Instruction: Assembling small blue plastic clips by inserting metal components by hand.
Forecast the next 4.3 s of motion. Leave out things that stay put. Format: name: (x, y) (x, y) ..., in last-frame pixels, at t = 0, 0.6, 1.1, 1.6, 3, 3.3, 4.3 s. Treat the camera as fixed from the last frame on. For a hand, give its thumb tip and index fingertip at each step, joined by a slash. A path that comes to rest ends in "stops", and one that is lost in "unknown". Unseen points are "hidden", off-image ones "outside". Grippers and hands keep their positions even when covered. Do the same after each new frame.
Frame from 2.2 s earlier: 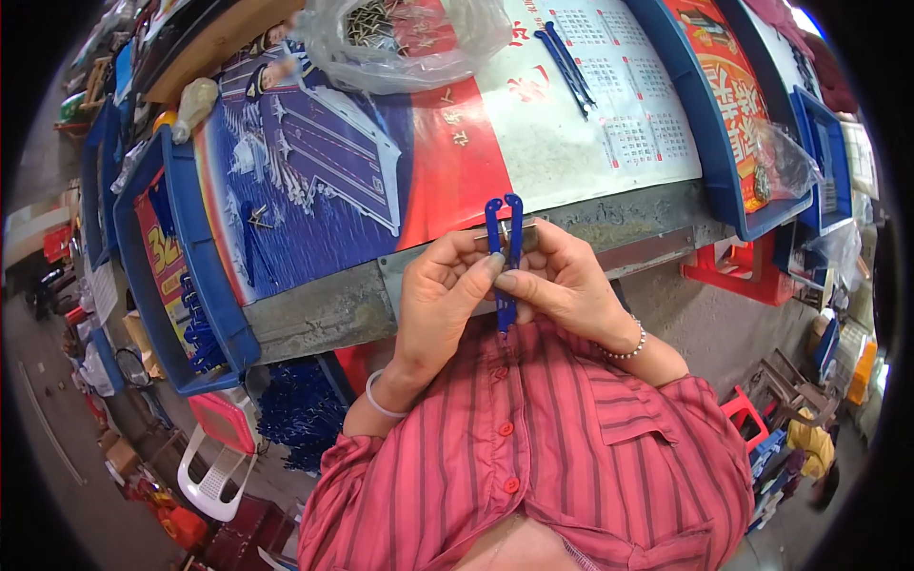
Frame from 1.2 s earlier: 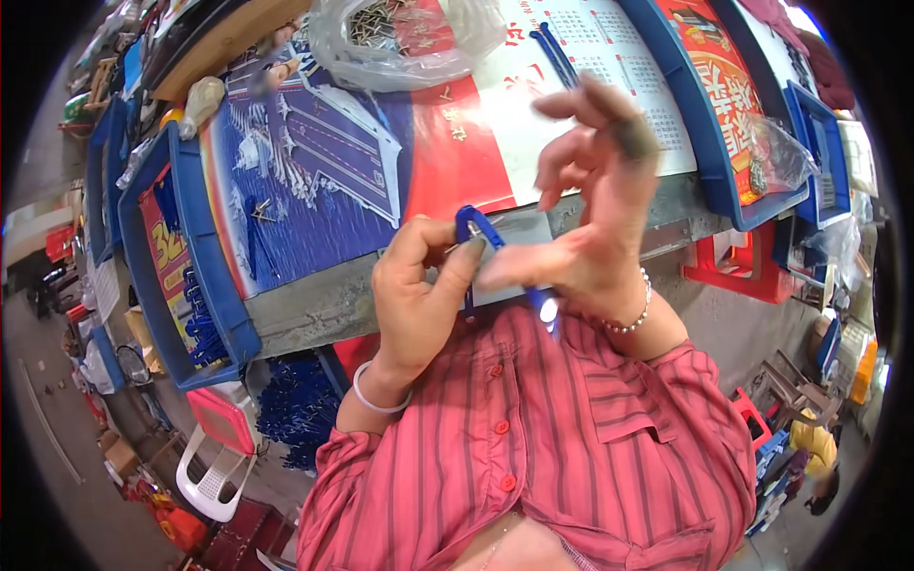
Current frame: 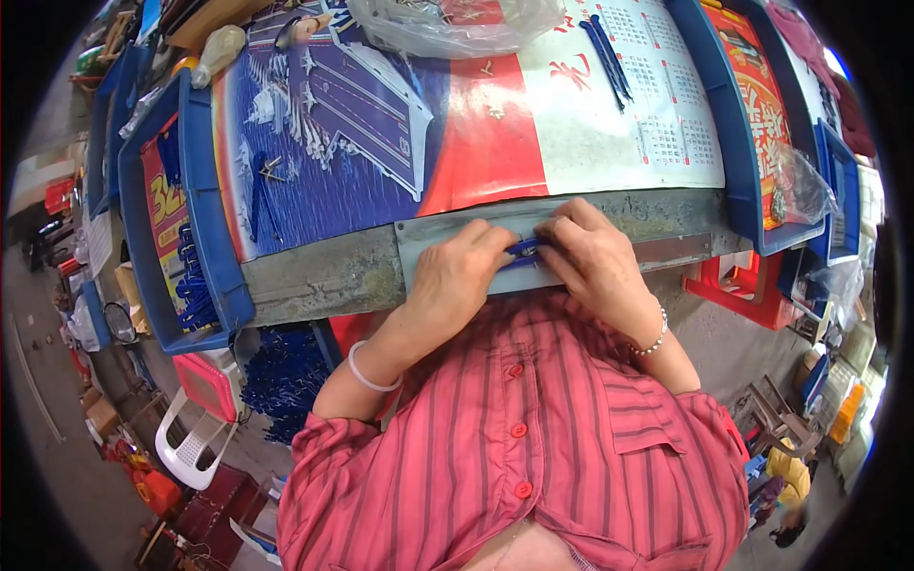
blue plastic clip with metal spring: (523, 253) (528, 248) (539, 252) (539, 250) (535, 266) (538, 274) (540, 280)
left hand: (506, 260)/(511, 235) (514, 269)/(518, 234) (509, 276)/(503, 258) (499, 270)/(499, 249) (541, 299)/(549, 275) (542, 309)/(549, 307) (541, 319)/(541, 323)
right hand: (550, 253)/(544, 231) (552, 263)/(541, 231) (547, 271)/(539, 244) (544, 265)/(539, 240) (532, 270)/(523, 230) (526, 249)/(534, 262) (534, 251)/(538, 248)

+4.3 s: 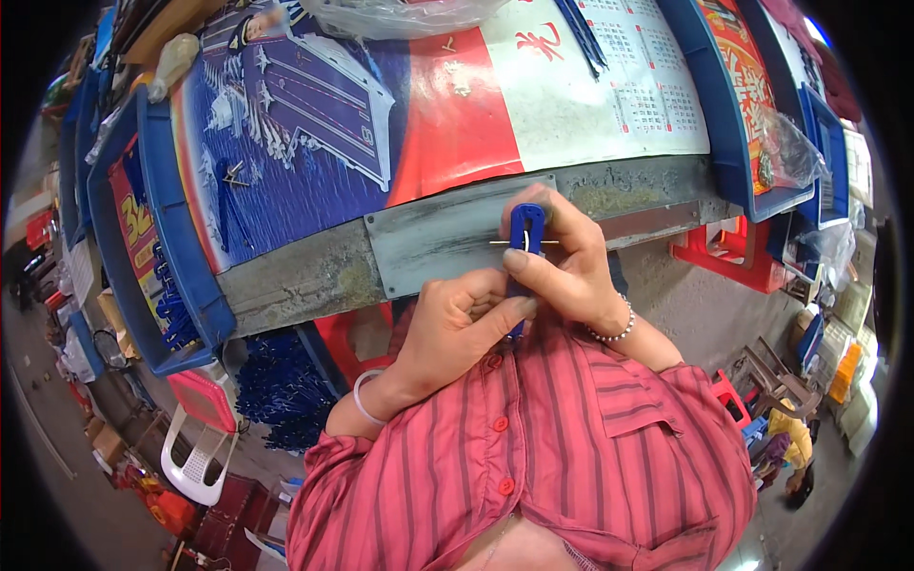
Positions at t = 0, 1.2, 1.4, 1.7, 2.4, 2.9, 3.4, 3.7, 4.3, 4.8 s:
blue plastic clip with metal spring: (521, 266) (525, 266) (525, 263) (517, 259) (519, 247) (508, 228) (512, 211) (513, 198) (509, 199) (515, 209)
left hand: (526, 306)/(527, 309) (529, 304)/(528, 307) (530, 299)/(530, 305) (512, 289)/(510, 286) (512, 256)/(505, 239) (501, 237)/(494, 220) (503, 217)/(499, 193) (507, 208)/(502, 182) (500, 202)/(496, 176) (510, 215)/(506, 192)
right hand: (513, 236)/(516, 231) (522, 240)/(541, 252) (520, 237)/(533, 252) (521, 265)/(505, 234) (530, 244)/(524, 227) (520, 253)/(521, 243) (524, 233)/(525, 226) (524, 222)/(522, 214) (519, 224)/(520, 217) (521, 237)/(521, 230)

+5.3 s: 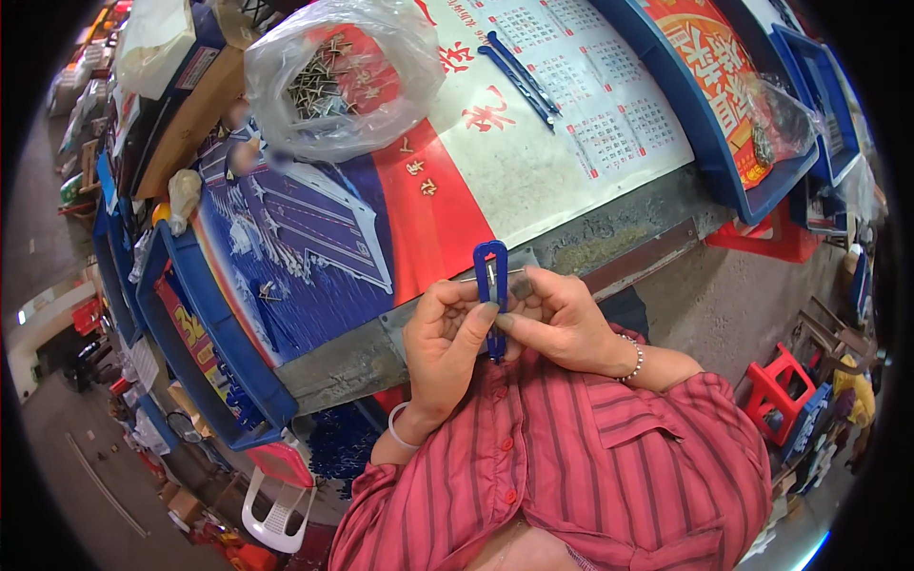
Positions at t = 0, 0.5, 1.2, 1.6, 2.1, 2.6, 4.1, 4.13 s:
blue plastic clip with metal spring: (494, 298) (491, 297) (480, 313) (482, 313) (491, 309) (496, 316) (511, 318) (513, 314)
left hand: (488, 309)/(483, 288) (484, 304)/(480, 289) (473, 322)/(472, 306) (475, 319)/(471, 306) (488, 322)/(478, 304) (494, 323)/(484, 311) (507, 323)/(504, 308) (508, 320)/(504, 304)
right hand: (505, 319)/(507, 310) (502, 317)/(500, 310) (491, 334)/(484, 320) (492, 335)/(484, 318) (501, 331)/(491, 312) (509, 334)/(504, 325) (519, 338)/(506, 316) (520, 335)/(507, 313)

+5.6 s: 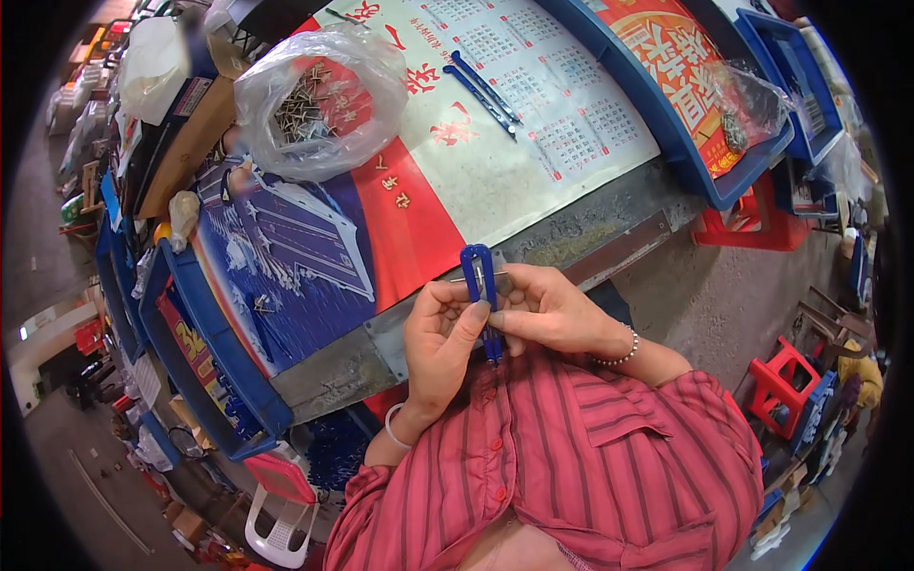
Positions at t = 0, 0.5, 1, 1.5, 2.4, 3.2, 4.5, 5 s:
blue plastic clip with metal spring: (484, 300) (502, 311) (492, 311) (482, 298) (482, 311) (497, 318) (459, 325) (436, 336)
left hand: (480, 307)/(474, 293) (500, 321)/(493, 305) (487, 317)/(481, 301) (481, 308)/(462, 274) (481, 316)/(462, 274) (493, 328)/(468, 269) (467, 343)/(428, 284) (427, 331)/(425, 302)
right hand: (494, 319)/(479, 305) (512, 320)/(500, 302) (501, 315)/(492, 300) (490, 297)/(473, 268) (479, 306)/(472, 283) (470, 303)/(477, 285) (451, 335)/(445, 302) (462, 346)/(445, 320)

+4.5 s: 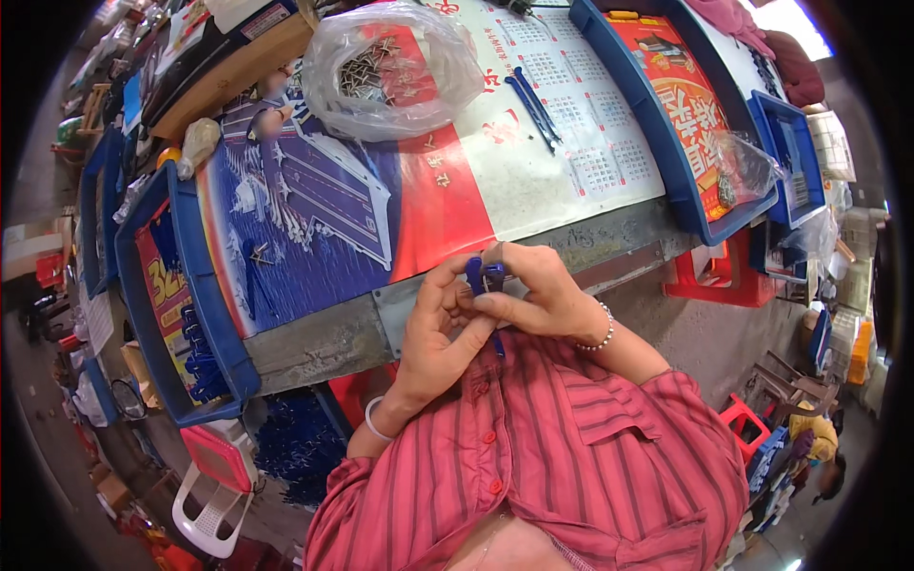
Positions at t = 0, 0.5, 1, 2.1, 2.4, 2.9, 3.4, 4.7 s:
blue plastic clip with metal spring: (488, 297) (465, 304) (478, 293) (489, 294) (491, 289) (493, 279) (499, 275) (535, 320)
left hand: (492, 317)/(467, 253) (466, 293)/(464, 267) (464, 309)/(457, 293) (480, 299)/(486, 289) (482, 294)/(484, 286) (482, 284)/(484, 277) (487, 282)/(488, 265) (530, 325)/(528, 317)
right hand: (480, 306)/(478, 274) (484, 320)/(471, 293) (480, 233)/(533, 138) (495, 305)/(481, 296) (494, 304)/(478, 294) (496, 286)/(478, 286) (501, 284)/(480, 275) (543, 327)/(528, 319)

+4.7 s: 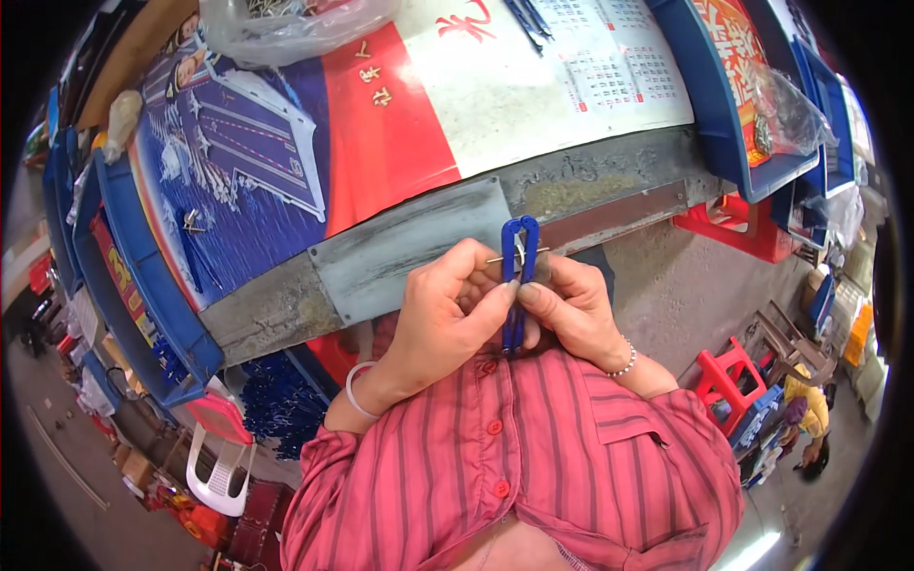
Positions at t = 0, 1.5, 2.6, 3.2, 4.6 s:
blue plastic clip with metal spring: (516, 281) (474, 254) (481, 237) (481, 231) (384, 317)
left hand: (508, 289)/(506, 277) (462, 259)/(458, 242) (470, 241)/(466, 225) (467, 234)/(465, 214) (375, 327)/(372, 313)
right hand: (526, 293)/(507, 278) (481, 265)/(471, 265) (488, 249)/(477, 253) (488, 242)/(484, 256) (392, 329)/(391, 329)

